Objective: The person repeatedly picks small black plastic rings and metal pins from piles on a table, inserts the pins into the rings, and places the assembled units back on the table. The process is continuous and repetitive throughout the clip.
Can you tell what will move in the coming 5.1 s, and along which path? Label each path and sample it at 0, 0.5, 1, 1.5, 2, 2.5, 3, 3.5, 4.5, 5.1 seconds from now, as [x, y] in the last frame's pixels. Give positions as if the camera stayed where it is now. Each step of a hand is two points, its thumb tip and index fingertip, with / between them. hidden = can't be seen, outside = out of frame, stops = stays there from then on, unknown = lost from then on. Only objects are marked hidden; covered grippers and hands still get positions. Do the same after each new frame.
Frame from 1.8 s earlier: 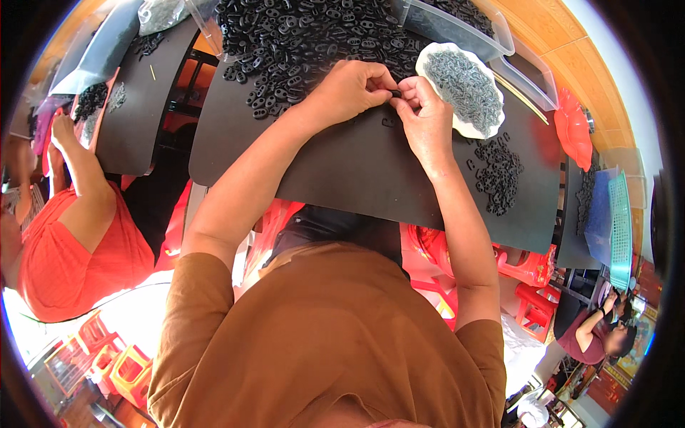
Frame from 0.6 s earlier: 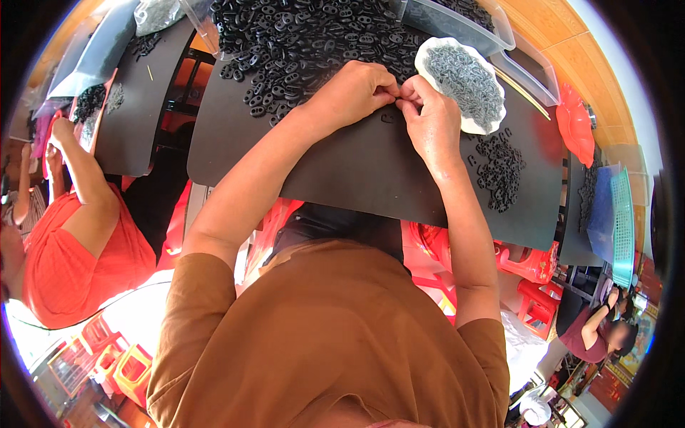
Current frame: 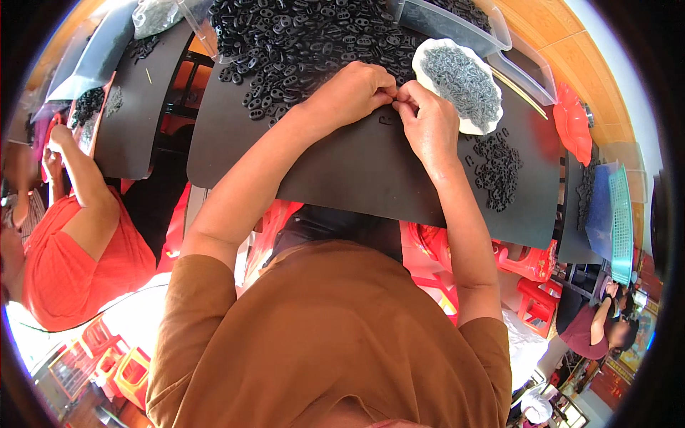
black oval plastic ring: [394, 98] [396, 99] [396, 101] [404, 85] hidden hidden hidden hidden hidden hidden
left hand: [389, 98]/[390, 92] [389, 98]/[391, 93] [390, 98]/[390, 93] [388, 83]/[390, 78] [384, 101]/[384, 95] [375, 103]/[378, 95] [446, 105]/[449, 100] [451, 99]/[458, 96] [456, 84]/[457, 76] [461, 91]/[462, 83]
right hand: [400, 102]/[406, 101] [402, 102]/[404, 101] [404, 104]/[405, 105] [415, 92]/[418, 88] [474, 12]/[478, 3] [488, 121]/[488, 114] [476, 145]/[480, 141] [464, 143]/[470, 139] [457, 87]/[458, 79] [462, 93]/[464, 88]

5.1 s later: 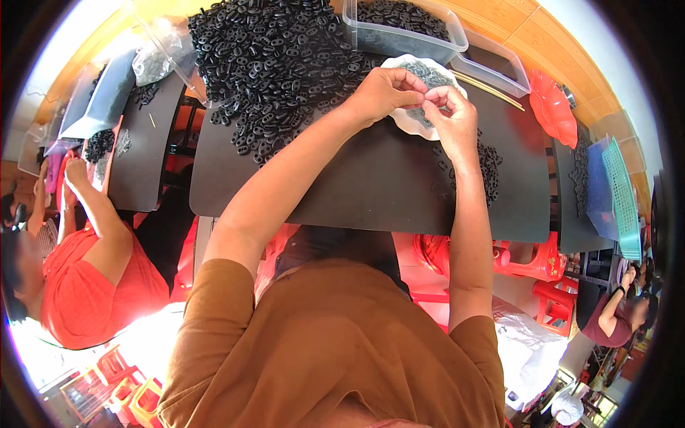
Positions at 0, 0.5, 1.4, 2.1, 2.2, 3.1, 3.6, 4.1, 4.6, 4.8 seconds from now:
small black plastic clip: hidden hidden hidden hidden hidden hidden [344, 124] [353, 105] [364, 101] [365, 103]
left hand: [422, 101]/[422, 93] [433, 98]/[433, 92] [440, 96]/[439, 92] [435, 86]/[433, 83] [432, 85]/[431, 83] [410, 100]/[416, 95] [342, 128]/[346, 117] [348, 96]/[347, 94] [361, 105]/[360, 98] [363, 107]/[361, 98]
right hand: [424, 103]/[426, 98] [437, 100]/[441, 99] [447, 95]/[447, 90] [439, 89]/[436, 87] [438, 89]/[435, 88] [449, 91]/[446, 90] [425, 93]/[427, 89] [382, 92]/[385, 89] [379, 100]/[379, 97] [376, 103]/[376, 100]

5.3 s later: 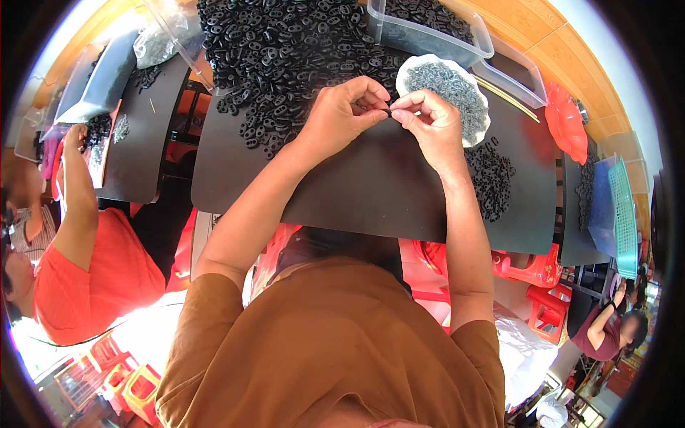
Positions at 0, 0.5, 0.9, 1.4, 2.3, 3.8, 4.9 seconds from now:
left hand: [382, 113]/[384, 100] [381, 115]/[381, 104] [383, 114]/[379, 106] [390, 111]/[394, 111] [388, 112]/[389, 103] stops

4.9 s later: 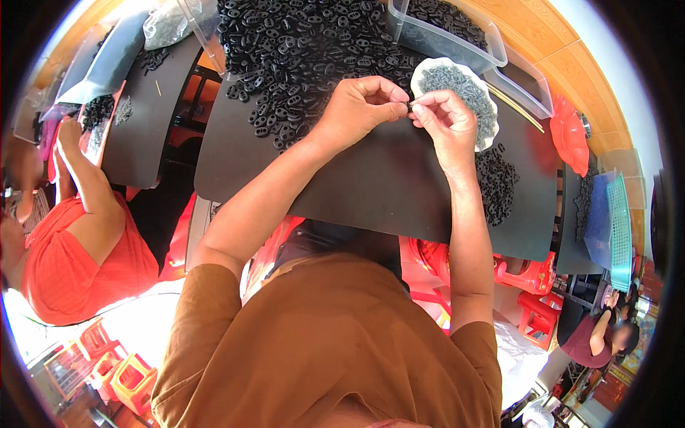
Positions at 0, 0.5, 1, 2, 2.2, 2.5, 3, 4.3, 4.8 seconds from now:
left hand: [403, 109]/[403, 101] [402, 116]/[401, 108] [402, 112]/[398, 102] [408, 112]/[404, 105] [407, 104]/[406, 98] [336, 112]/[341, 98] [309, 116]/[312, 105] [343, 102]/[343, 99] [330, 122]/[336, 114]
right hand: [416, 106]/[419, 103] [415, 114]/[414, 109] [414, 113]/[413, 106] [410, 106]/[416, 112] [408, 105]/[413, 104] [388, 117]/[391, 118] [382, 132]/[388, 132] [384, 125]/[390, 125] [387, 123]/[393, 123]

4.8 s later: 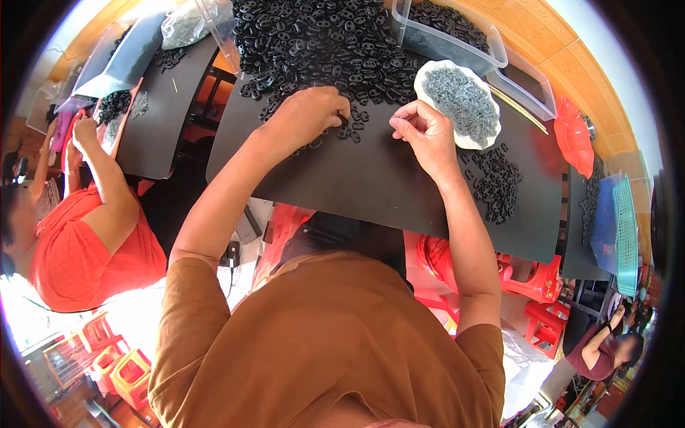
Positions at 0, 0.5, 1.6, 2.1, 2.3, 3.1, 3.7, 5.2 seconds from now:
black oval plastic ring: [342, 120] [392, 102] [400, 100] [402, 105] [402, 107] [396, 116] [391, 122] [391, 127]
left hand: [338, 120]/[344, 114] [389, 106]/[388, 100] [392, 102]/[399, 94] [395, 107]/[403, 99] [395, 111]/[403, 103] [387, 117]/[391, 113] [383, 120]/[386, 116] [383, 123]/[386, 119]
right hand: [392, 122]/[397, 122] [400, 111]/[402, 111] [408, 111]/[408, 106] [401, 116]/[408, 104] [400, 118]/[408, 106] [392, 122]/[401, 115] [393, 128]/[398, 121] [398, 128]/[400, 127]

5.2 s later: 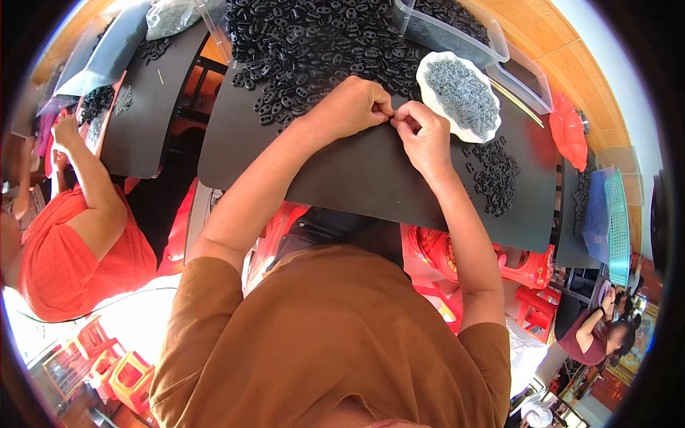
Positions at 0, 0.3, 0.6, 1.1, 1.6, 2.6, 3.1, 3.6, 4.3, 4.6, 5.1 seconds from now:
small black plastic clip: hidden hidden hidden hidden hidden [389, 120] [389, 122] [412, 110] [413, 103] [411, 95] [413, 104]
left hand: [384, 114]/[386, 110] [382, 114]/[386, 110] [384, 95]/[389, 89] [363, 78]/[366, 72] [360, 80]/[363, 74] [383, 102]/[385, 96] [386, 110]/[388, 103] [402, 113]/[400, 107] [408, 105]/[406, 103] [405, 94]/[404, 91] [405, 106]/[403, 104]
right hand: [399, 119]/[401, 118] [399, 119]/[401, 118] [399, 117]/[403, 111] [446, 37]/[452, 24] [380, 127]/[381, 123] [450, 102]/[451, 101] [457, 93]/[460, 97] [421, 104]/[422, 93] [414, 103]/[415, 96] stops

